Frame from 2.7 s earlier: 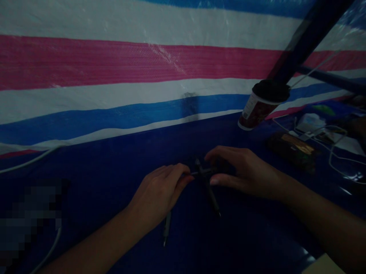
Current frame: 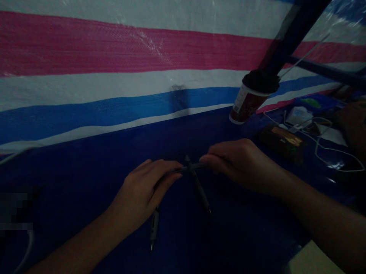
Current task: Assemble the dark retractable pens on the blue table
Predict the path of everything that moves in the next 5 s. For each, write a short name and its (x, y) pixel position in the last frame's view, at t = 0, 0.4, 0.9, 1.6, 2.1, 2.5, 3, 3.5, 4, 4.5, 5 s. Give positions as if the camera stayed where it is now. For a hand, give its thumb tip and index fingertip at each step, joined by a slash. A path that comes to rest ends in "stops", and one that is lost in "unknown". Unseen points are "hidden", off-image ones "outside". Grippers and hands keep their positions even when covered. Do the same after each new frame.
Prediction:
dark retractable pen with grey grip: (190, 167) (185, 164) (190, 176) (192, 181) (198, 178) (207, 174) (208, 167) (215, 165) (212, 168) (210, 169) (211, 181)
dark retractable pen with grey grip: (156, 219) (156, 219) (156, 219) (156, 219) (156, 219) (156, 219) (156, 218) (165, 202) (166, 195) (167, 192) (169, 183)
left hand: (179, 173)/(181, 168) (176, 171)/(180, 166) (182, 181)/(186, 176) (177, 173)/(161, 153) (173, 161)/(165, 150) (166, 154)/(167, 158) (175, 172)/(168, 169) (168, 166)/(172, 159) (161, 155)/(165, 148) (161, 153)/(163, 147) (159, 149)/(163, 142)
right hand: (200, 159)/(208, 167) (198, 162)/(205, 164) (198, 168)/(226, 179) (200, 199)/(208, 201) (189, 196)/(180, 146) (192, 178)/(189, 142) (192, 174)/(193, 136) (197, 164)/(199, 127) (197, 169)/(197, 136) (194, 170)/(195, 139) (195, 172)/(192, 151)

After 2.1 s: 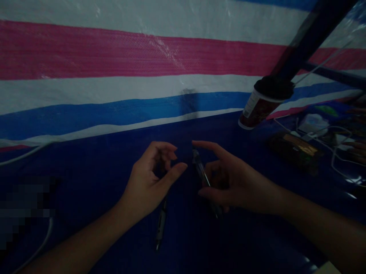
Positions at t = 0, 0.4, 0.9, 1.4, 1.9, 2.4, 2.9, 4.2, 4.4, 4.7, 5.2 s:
dark retractable pen with grey grip: (206, 181) (216, 178) (217, 171) (224, 169) (221, 173) (218, 173) (219, 185) (227, 190) stops
dark retractable pen with grey grip: (162, 215) (162, 215) (163, 217) (175, 202) (176, 195) (177, 192) (180, 183) (200, 175) (201, 176) (201, 188) (198, 171)
left hand: (182, 162)/(175, 151) (176, 155)/(176, 159) (183, 173)/(176, 170) (177, 167)/(181, 160) (171, 156)/(175, 150) (171, 154)/(172, 148) (169, 150)/(173, 143) (186, 170)/(184, 184) (188, 174)/(189, 179) (196, 191)/(197, 181) (186, 168)/(189, 177)
right hand: (197, 198)/(190, 148) (201, 180)/(198, 144) (201, 176)/(202, 138) (206, 167)/(209, 130) (205, 172)/(207, 139) (202, 173)/(204, 142) (202, 175)/(200, 154) (207, 181)/(222, 181) (207, 184)/(224, 189) (207, 192)/(222, 201) (207, 178)/(212, 175)

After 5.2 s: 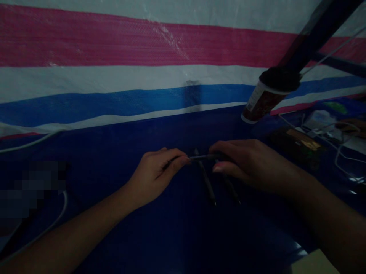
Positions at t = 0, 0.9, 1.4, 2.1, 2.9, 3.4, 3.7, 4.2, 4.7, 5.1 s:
dark retractable pen with grey grip: (199, 158) (202, 153) (201, 149) (207, 141) (201, 148) (202, 150) (202, 151) (199, 150) (201, 155) (210, 178)
left hand: (187, 157)/(190, 166) (182, 156)/(187, 168) (182, 153)/(186, 165) (187, 158)/(192, 157) (189, 158)/(193, 155) (189, 159)/(194, 156) (189, 161)/(193, 160) (187, 160)/(191, 165) (187, 164)/(193, 159) (195, 173)/(192, 163)
right hand: (207, 165)/(212, 164) (213, 157)/(213, 148) (213, 150)/(215, 140) (240, 116)/(242, 107) (217, 149)/(216, 143) (220, 140)/(222, 142) (222, 151)/(220, 138) (220, 146)/(218, 140) (217, 143)/(232, 159) (222, 195)/(231, 199)

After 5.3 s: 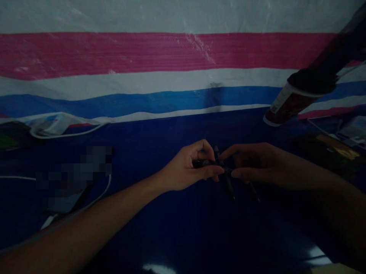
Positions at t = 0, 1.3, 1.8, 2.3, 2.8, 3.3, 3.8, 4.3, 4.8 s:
dark retractable pen with grey grip: (248, 183) (248, 183) (248, 183) (248, 183) (236, 183) (230, 188) (227, 181) (221, 169) (225, 143)
dark retractable pen with grey grip: (224, 170) (240, 160) (240, 161) (234, 164) (230, 174) (227, 174) (212, 178) (199, 193) (206, 185)
dark retractable pen with grey grip: (225, 175) (225, 175) (225, 175) (225, 175) (223, 176) (220, 183) (209, 186) (194, 199) (190, 200)
left hand: (223, 170)/(210, 160) (215, 151)/(213, 152) (216, 154)/(214, 156) (216, 157)/(215, 158) (220, 170)/(228, 163) (218, 170)/(223, 166) (212, 164)/(208, 170) (209, 167)/(191, 181) (209, 159)/(211, 140)
right hand: (230, 175)/(219, 165) (226, 156)/(224, 130) (229, 157)/(225, 132) (226, 157)/(220, 135) (229, 175)/(228, 166) (230, 177)/(224, 173) (230, 183)/(228, 180) (226, 176)/(234, 181) (234, 141)/(241, 155)

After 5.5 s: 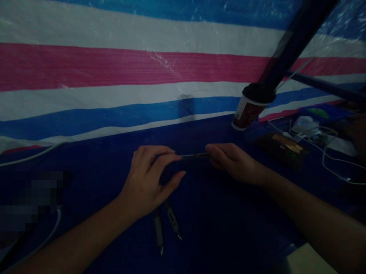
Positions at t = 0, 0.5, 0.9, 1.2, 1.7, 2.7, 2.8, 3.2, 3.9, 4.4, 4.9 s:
dark retractable pen with grey grip: (197, 156) (192, 171) (194, 169) (194, 167) (193, 167) (201, 149) (201, 150) (197, 154) (195, 162) (195, 162) (203, 182)
left hand: (180, 169)/(179, 160) (187, 174)/(176, 180) (183, 172)/(176, 184) (184, 170)/(174, 183) (184, 171)/(176, 183) (181, 168)/(184, 172) (181, 167)/(184, 171) (181, 168)/(184, 169) (182, 167)/(185, 166) (180, 166)/(185, 163) (186, 178)/(194, 172)
right hand: (203, 147)/(215, 165) (197, 170)/(220, 180) (200, 178)/(207, 175) (202, 171)/(200, 163) (203, 171)/(199, 158) (225, 130)/(230, 115) (225, 128)/(230, 116) (204, 153)/(205, 149) (205, 151)/(215, 166) (205, 166)/(208, 169) (207, 184)/(217, 200)

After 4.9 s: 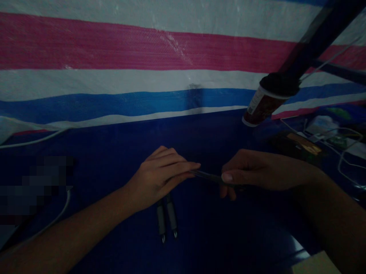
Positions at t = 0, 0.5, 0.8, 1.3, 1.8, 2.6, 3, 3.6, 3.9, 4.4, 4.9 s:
dark retractable pen with grey grip: (210, 177) (208, 175) (211, 164) (210, 163) (211, 165) (214, 160) (218, 165) (218, 163) (218, 170) (231, 167) (231, 167)
dark retractable pen with grey grip: (170, 209) (170, 209) (170, 209) (170, 209) (170, 209) (173, 202) (186, 192) (183, 198) (188, 186) (193, 158) (202, 159)
left hand: (192, 172)/(201, 166) (193, 164)/(192, 145) (185, 156)/(188, 147) (188, 158)/(188, 148) (186, 157)/(184, 159) (176, 169)/(173, 167) (189, 162)/(190, 149) (189, 174)/(193, 158) (189, 159)/(186, 148) (181, 147)/(167, 144) (186, 158)/(186, 166)
right hand: (216, 180)/(225, 198) (208, 186)/(192, 143) (208, 171)/(200, 129) (207, 172)/(198, 131) (207, 169)/(199, 128) (209, 161)/(205, 129) (210, 153)/(208, 135) (211, 149)/(210, 131) (209, 156)/(205, 140) (204, 168)/(217, 176) (213, 162)/(229, 176)

